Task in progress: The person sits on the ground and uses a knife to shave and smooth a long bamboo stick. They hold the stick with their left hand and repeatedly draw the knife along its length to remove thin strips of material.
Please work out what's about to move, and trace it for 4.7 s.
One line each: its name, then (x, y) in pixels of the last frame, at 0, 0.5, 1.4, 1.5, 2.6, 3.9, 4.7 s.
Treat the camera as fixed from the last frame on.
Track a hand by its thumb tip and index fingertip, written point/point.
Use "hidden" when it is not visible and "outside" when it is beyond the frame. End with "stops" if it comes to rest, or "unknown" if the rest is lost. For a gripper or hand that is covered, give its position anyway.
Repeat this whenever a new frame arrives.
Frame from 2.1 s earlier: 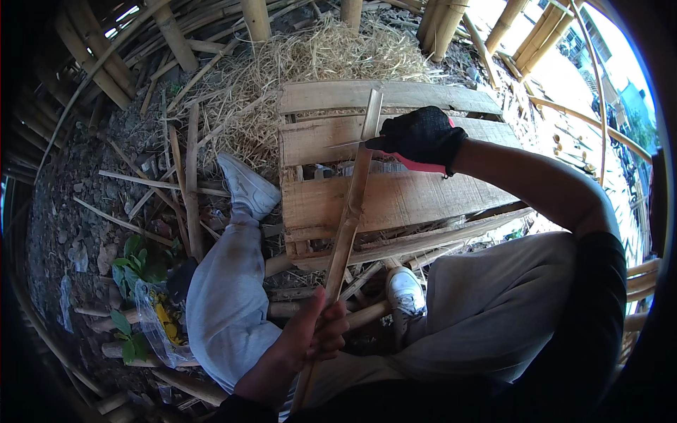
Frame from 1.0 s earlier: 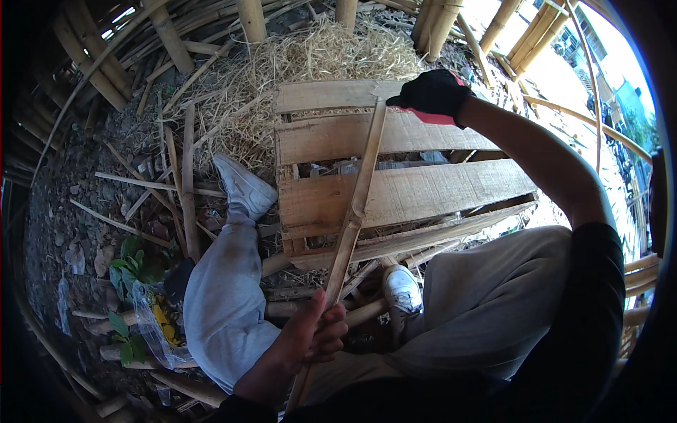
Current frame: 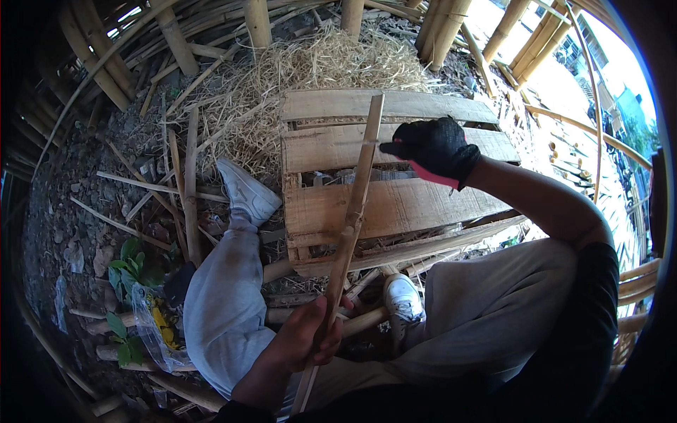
long flat bamboo strip: (346, 245) (342, 244) (292, 228) (292, 229) (317, 230) (312, 228) (305, 223)
knife with pink handle: (381, 144) (368, 161) (359, 150) (356, 167) (379, 119) (396, 85) (425, 116)
left hand: (319, 291)/(343, 317) (311, 295)/(328, 323) (284, 292)/(292, 312) (284, 291)/(292, 311) (302, 296)/(316, 306) (297, 290)/(310, 299) (294, 291)/(303, 297)
right hand: (390, 154)/(400, 151) (380, 161)/(396, 158) (382, 162)/(365, 144) (387, 166)/(363, 158) (414, 126)/(379, 116) (419, 101)/(399, 78) (443, 110)/(419, 101)

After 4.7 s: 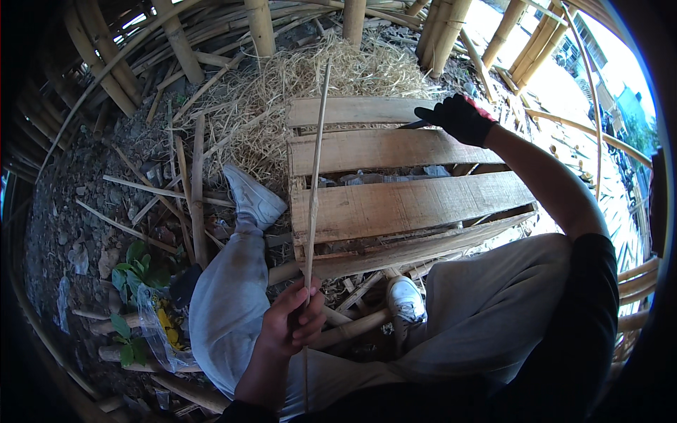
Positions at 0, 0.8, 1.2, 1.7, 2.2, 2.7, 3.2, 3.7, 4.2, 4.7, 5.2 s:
long flat bamboo strip: (311, 224) (319, 225) (322, 226) (322, 225) (325, 224) (307, 220) (300, 232) (317, 229) (307, 232) (305, 229) (301, 229)
knife with pink handle: (425, 123) (456, 123) (441, 100) (467, 116) (462, 80) (383, 104) (340, 221) (332, 243) (388, 223) (388, 282) (393, 260)
right hand: (442, 117)/(419, 109) (453, 122)/(452, 118) (451, 115)/(442, 106) (474, 112)/(479, 120) (480, 82)/(465, 80) (407, 106)/(389, 127) (362, 211)/(351, 243) (352, 231)/(336, 261) (396, 216)/(384, 230) (397, 271)/(381, 280) (402, 253)/(394, 256)

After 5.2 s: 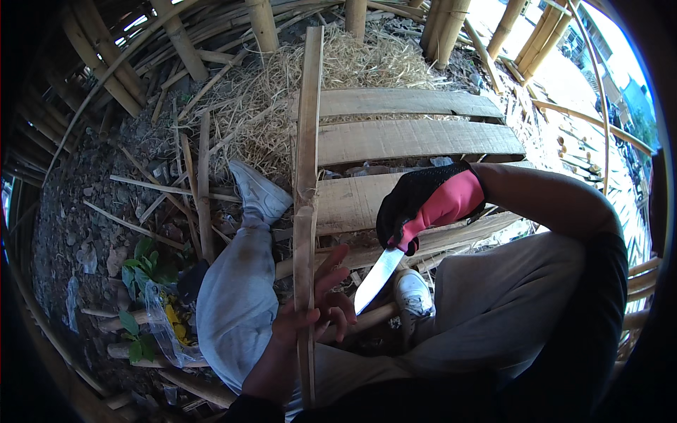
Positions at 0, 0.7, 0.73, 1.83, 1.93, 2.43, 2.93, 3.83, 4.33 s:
long flat bamboo strip: (305, 220) (304, 216) (303, 216) (333, 227) (345, 231) (358, 200) (354, 207) (352, 210) (346, 221)
knife with pink handle: (398, 251) (409, 57) (427, 42) (343, 210) (349, 218) (371, 138) (379, 144) (352, 230) (364, 182)
left hand: (311, 315)/(343, 265) (313, 311)/(342, 262) (313, 310)/(342, 262) (326, 283)/(349, 280) (332, 287)/(357, 284) (322, 291)/(359, 303) (322, 275)/(335, 300) (317, 279)/(331, 300) (318, 273)/(331, 293)
right hand: (407, 244)/(400, 247) (419, 61)/(412, 69) (428, 54)/(422, 63) (359, 216)/(347, 190) (364, 225)/(348, 203) (379, 150)/(370, 126) (390, 153)/(387, 134) (365, 236)/(358, 225) (374, 179)/(385, 169)

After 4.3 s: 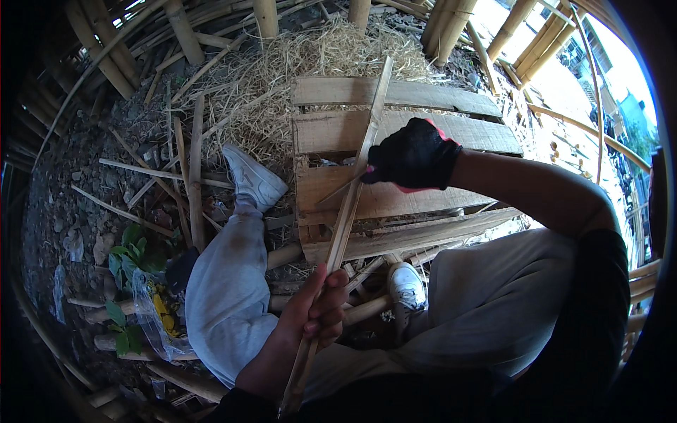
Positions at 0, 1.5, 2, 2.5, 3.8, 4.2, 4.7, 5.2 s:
long flat bamboo strip: (348, 209) (380, 213) (383, 217) (390, 217) (380, 208) (380, 205) (380, 202) (377, 213)
knife with pink handle: (365, 171) (433, 102) (418, 131) (443, 71) (451, 80) (450, 168) (478, 7) (390, 172)
left hand: (317, 263)/(331, 284) (340, 283)/(352, 306) (342, 285)/(352, 311) (358, 295)/(364, 310) (343, 281)/(352, 303) stops
right hand: (377, 169)/(387, 160) (433, 109)/(446, 113) (429, 135)/(437, 134) (443, 80)/(443, 82) (440, 100)/(434, 102) (458, 198)/(457, 190) (467, 4)/(463, 16) (389, 182)/(379, 168)

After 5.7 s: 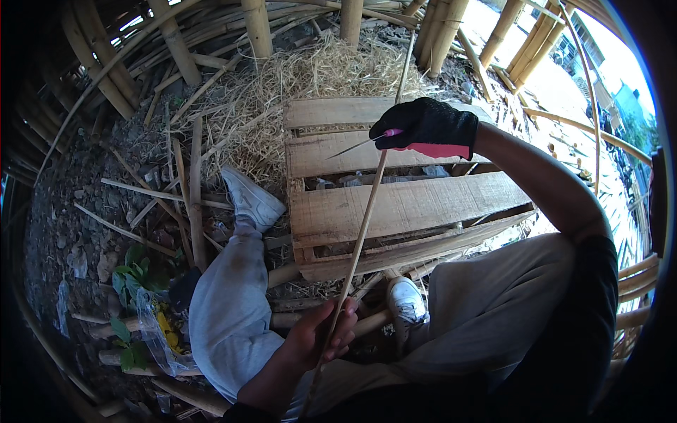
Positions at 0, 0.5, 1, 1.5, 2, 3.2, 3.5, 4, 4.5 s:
long flat bamboo strip: (367, 217) (367, 219) (348, 216) (332, 226) (335, 226) (334, 239) (341, 228) (333, 219) (330, 213)
knife with pink handle: (383, 134) (390, 105) (378, 153) (347, 188) (339, 219) (340, 228) (346, 211) (354, 184) hidden
left hand: (326, 296)/(349, 314) (331, 301)/(356, 316) (313, 289)/(327, 313) (307, 291)/(315, 313) (310, 292)/(316, 312) (306, 286)/(327, 308) (310, 289)/(328, 316) (301, 287)/(320, 311) (297, 288)/(316, 312)
right hand: (381, 147)/(376, 138) (388, 117)/(381, 107) (377, 163)/(381, 158) (347, 217)/(356, 204) (351, 211)/(364, 208) (352, 226)/(348, 211) (355, 221)/(356, 203) (348, 199)/(355, 187) (331, 235)/(338, 227)

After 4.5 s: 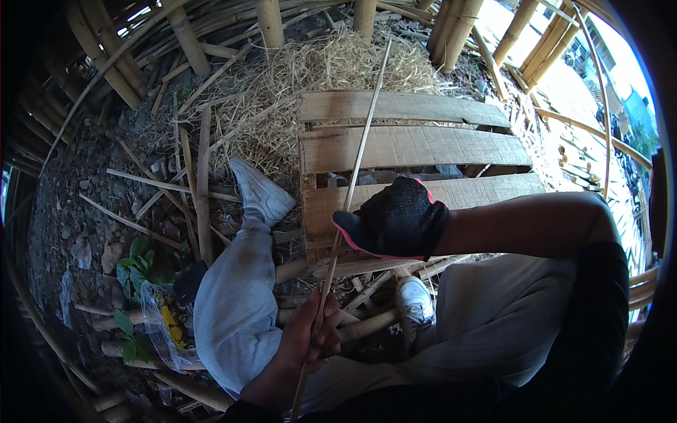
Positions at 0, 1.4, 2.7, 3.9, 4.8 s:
long flat bamboo strip: (345, 211) (347, 224) (363, 222) (367, 229) (337, 220)
knife with pink handle: hidden (366, 171) (367, 165) (388, 150) (342, 237)
left hand: (308, 288)/(326, 313) (312, 291)/(331, 317) (319, 296)/(333, 326) (348, 252)/(360, 276) (304, 281)/(318, 303)
right hand: (346, 235)/(353, 226) (367, 160)/(385, 167) (376, 167)/(409, 174) (389, 170)/(407, 157) (345, 252)/(364, 237)

